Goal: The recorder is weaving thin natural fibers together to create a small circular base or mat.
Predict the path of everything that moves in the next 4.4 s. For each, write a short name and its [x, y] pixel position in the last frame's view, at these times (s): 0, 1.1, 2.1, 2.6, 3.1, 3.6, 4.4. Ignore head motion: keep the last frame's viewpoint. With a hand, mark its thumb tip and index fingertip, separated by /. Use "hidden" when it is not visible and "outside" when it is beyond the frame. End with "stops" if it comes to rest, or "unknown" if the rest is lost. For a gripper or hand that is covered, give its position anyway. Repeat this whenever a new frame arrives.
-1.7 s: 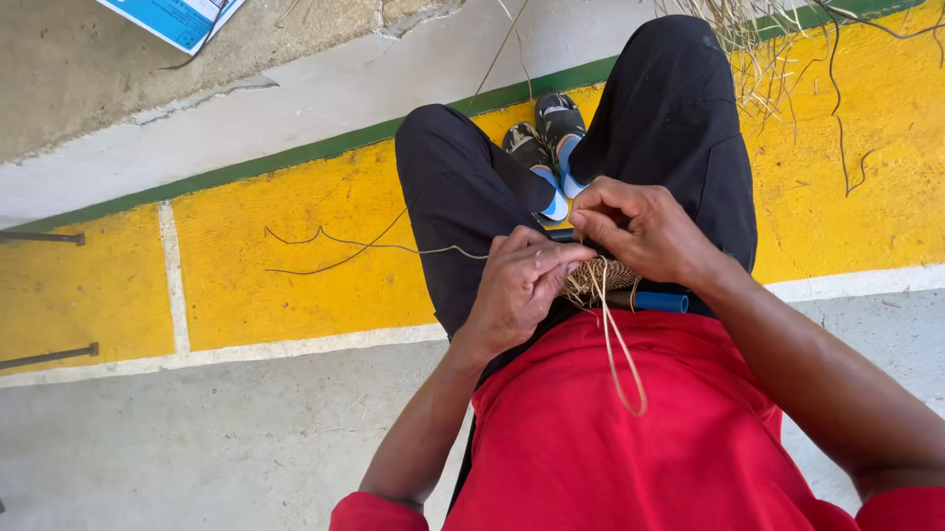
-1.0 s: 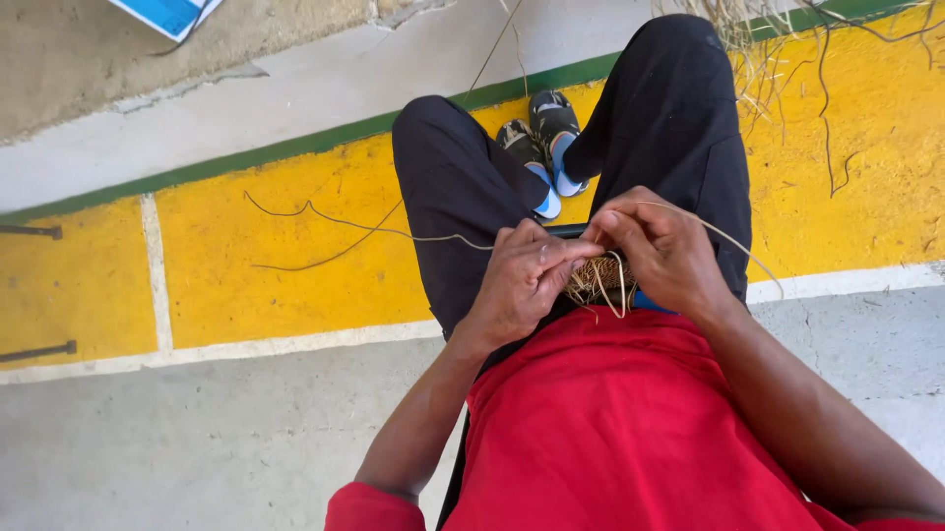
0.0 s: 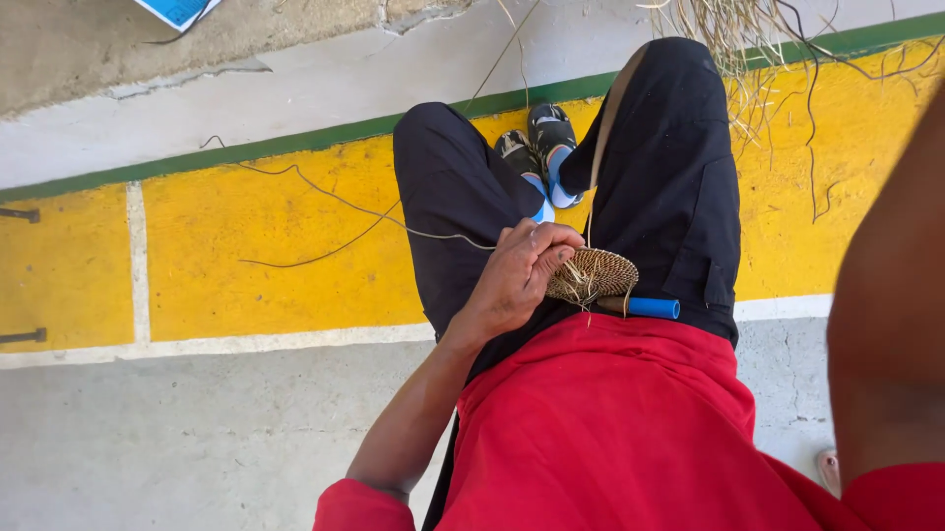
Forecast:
thin pale weaving fiber strand: [602, 140] [627, 84] [581, 179] [681, 478] [597, 168] [587, 211] [591, 243]
left hand: [571, 250]/[578, 242] [573, 252]/[571, 245] [574, 272]/[570, 264] [577, 291]/[575, 278] [572, 269]/[579, 256] [570, 270]/[592, 249] [580, 266]/[596, 250]
right hand: [728, 79]/[717, 67] [605, 265]/[610, 256] [601, 281]/[598, 263] [588, 271]/[580, 266] [597, 243]/[590, 224] [603, 253]/[603, 236] [584, 206]/[602, 217]

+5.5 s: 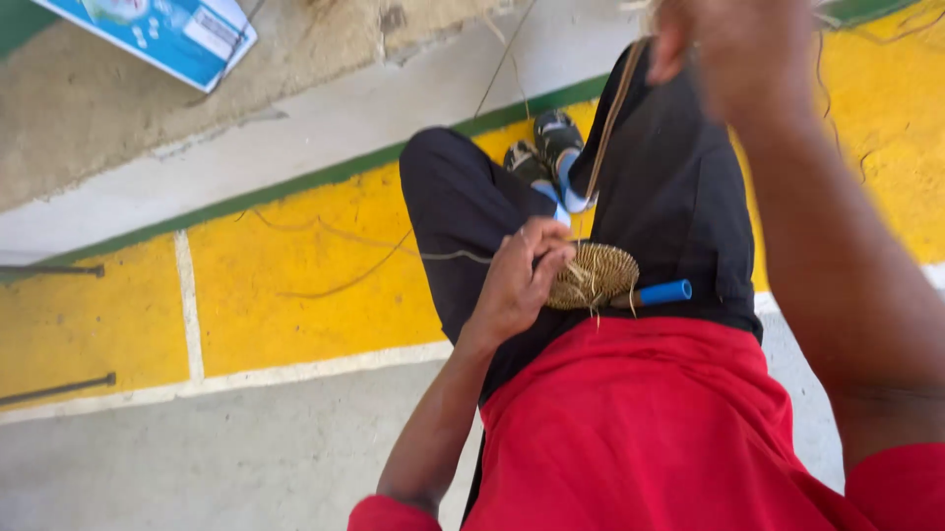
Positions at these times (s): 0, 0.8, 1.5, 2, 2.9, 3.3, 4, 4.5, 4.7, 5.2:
small oval woven fiber mat: [591, 274] [577, 268] [573, 280] [570, 286] [589, 300] [581, 284] [596, 283] [597, 288] [592, 283] [601, 282]
thin pale weaving fiber strand: [608, 125] [471, 188] [504, 127] [569, 154] [678, 451] [610, 247] [596, 336] [580, 192] [629, 171] [568, 184]
left hand: [569, 252]/[567, 236] [545, 235]/[560, 237] [557, 260]/[555, 252] [566, 265]/[562, 259] [582, 308]/[576, 294] [567, 274]/[572, 261] [573, 277]/[588, 257] [574, 276]/[588, 257] [570, 274]/[584, 255] [579, 277]/[593, 259]
right hand: [649, 39]/[645, 63] [651, 303]/[632, 297] [583, 264]/[582, 250] [583, 274]/[585, 261] [588, 269]/[584, 260] [596, 253]/[586, 230] [599, 237]/[591, 224] [591, 116]/[602, 137] [584, 225]/[579, 226] [562, 50]/[577, 70]

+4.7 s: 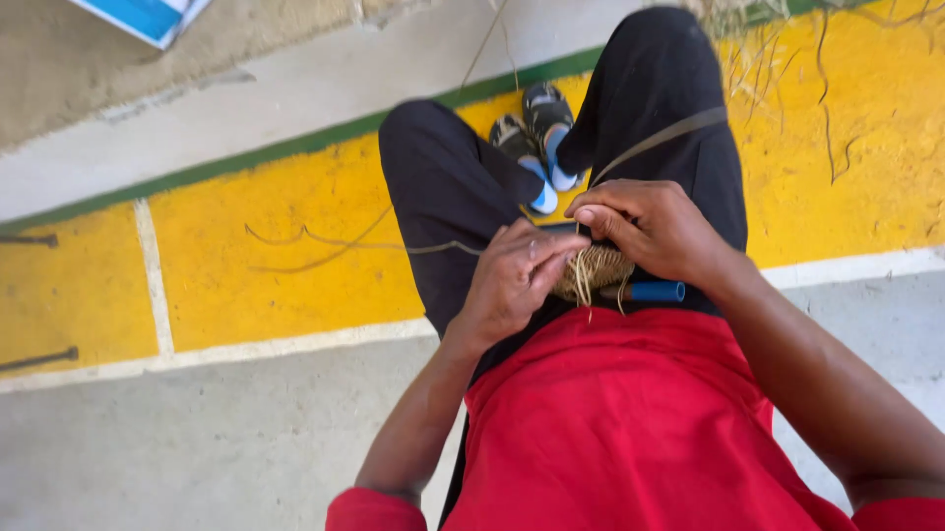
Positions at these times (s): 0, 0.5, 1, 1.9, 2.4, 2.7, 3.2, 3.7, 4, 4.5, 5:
small oval woven fiber mat: [591, 270] [599, 269] [587, 265] [564, 256] [578, 258] [578, 257] [589, 272] [595, 278] [581, 259] stops
thin pale weaving fiber strand: [635, 150] [568, 161] [521, 154] [429, 139] [605, 86] [605, 104] [624, 127] [671, 228] [659, 104] [663, 103] [667, 93]
awl with blue and brown handle: [644, 292] [644, 292] [644, 292] [645, 274] [635, 278] [631, 294] [644, 316] [654, 333] [643, 290] [637, 300] [635, 298]
left hand: [567, 260]/[584, 240] [576, 262]/[592, 245] [568, 239]/[573, 230] [555, 243]/[538, 229] [576, 262]/[552, 248] [578, 266]/[555, 253] [590, 286]/[568, 281] [595, 304]/[582, 299] [588, 284]/[553, 258] [580, 263]/[573, 250] [581, 264]/[574, 254]
right hand: [584, 207]/[578, 208] [569, 10]/[584, 34] unknown

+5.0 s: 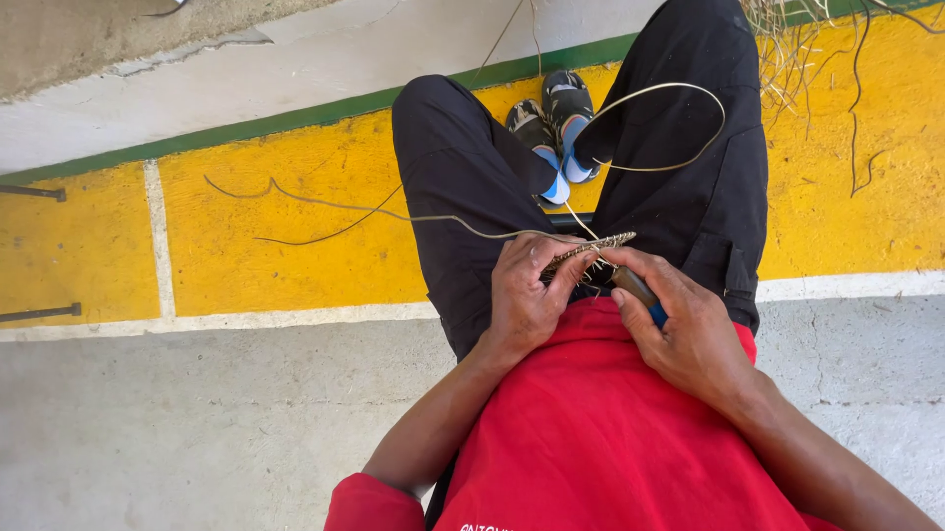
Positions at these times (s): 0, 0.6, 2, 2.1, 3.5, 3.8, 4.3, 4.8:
small oval woven fiber mat: [589, 248] [591, 250] [596, 248] [595, 251] [608, 251] [603, 241] [614, 251] [614, 247]
thin pale weaving fiber strand: [697, 87] [691, 93] [696, 65] [704, 87] [722, 94] [713, 46] [743, 90] [739, 88]
left hand: [591, 256]/[585, 245] [594, 261]/[588, 250] [592, 261]/[588, 241] [594, 264]/[590, 245] [600, 271]/[601, 244] [598, 258]/[597, 231] [611, 272]/[607, 241] [610, 268]/[604, 241]

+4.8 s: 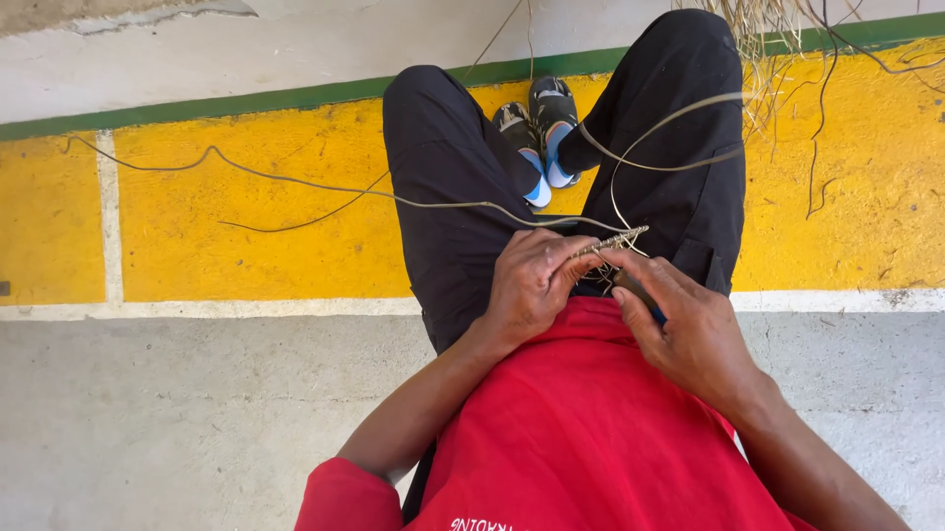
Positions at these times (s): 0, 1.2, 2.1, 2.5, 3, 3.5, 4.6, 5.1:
small oval woven fiber mat: [604, 245] [608, 242] [610, 246] [575, 214] [588, 238] [589, 249] [568, 267] [564, 267]
thin pale weaving fiber strand: [735, 97] [746, 97] [742, 95] [651, 8] [693, 26] [700, 136] [670, 266] [700, 208]
awl with blue and brown handle: [642, 298] [646, 297] [635, 282] [621, 324] [627, 315] stops
left hand: [599, 265]/[595, 238] [599, 262]/[602, 234] [605, 269]/[609, 236] [551, 201]/[557, 193] [552, 223]/[555, 215] [556, 246]/[565, 233] [548, 280]/[534, 262] [579, 277]/[538, 279]
right hand: [617, 295]/[612, 250] [619, 299]/[614, 251] [620, 297]/[612, 258] [621, 329]/[617, 304] [619, 258]/[639, 221] [617, 258]/[619, 242] [601, 287]/[600, 271] [601, 280]/[605, 266]

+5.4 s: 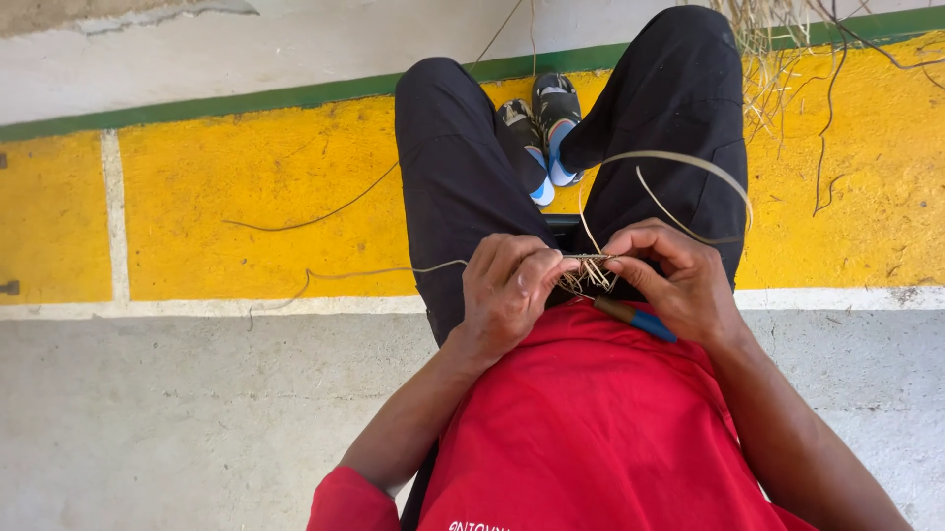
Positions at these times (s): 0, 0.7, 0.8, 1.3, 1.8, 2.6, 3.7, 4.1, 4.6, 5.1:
small oval woven fiber mat: [583, 264] [579, 256] [580, 256] [594, 253] [581, 242] [579, 247] [597, 258] [595, 252] [595, 249] [603, 246]
thin pale weaving fiber strand: [709, 167] [703, 112] [713, 121] [635, 87] [660, 82] [707, 74] [584, 177] [601, 274] [703, 178] [584, 106]
left hand: [576, 259]/[556, 253] [568, 245]/[556, 237] [569, 245]/[568, 234] [584, 232]/[584, 221] [571, 212]/[586, 199] [560, 224]/[589, 203] [562, 248]/[598, 236] [573, 230]/[592, 221] [573, 225]/[592, 215] [580, 226]/[599, 217]
right hand: [612, 264]/[612, 252] [596, 255]/[611, 242] [605, 252]/[611, 239] [619, 176]/[621, 199] unknown

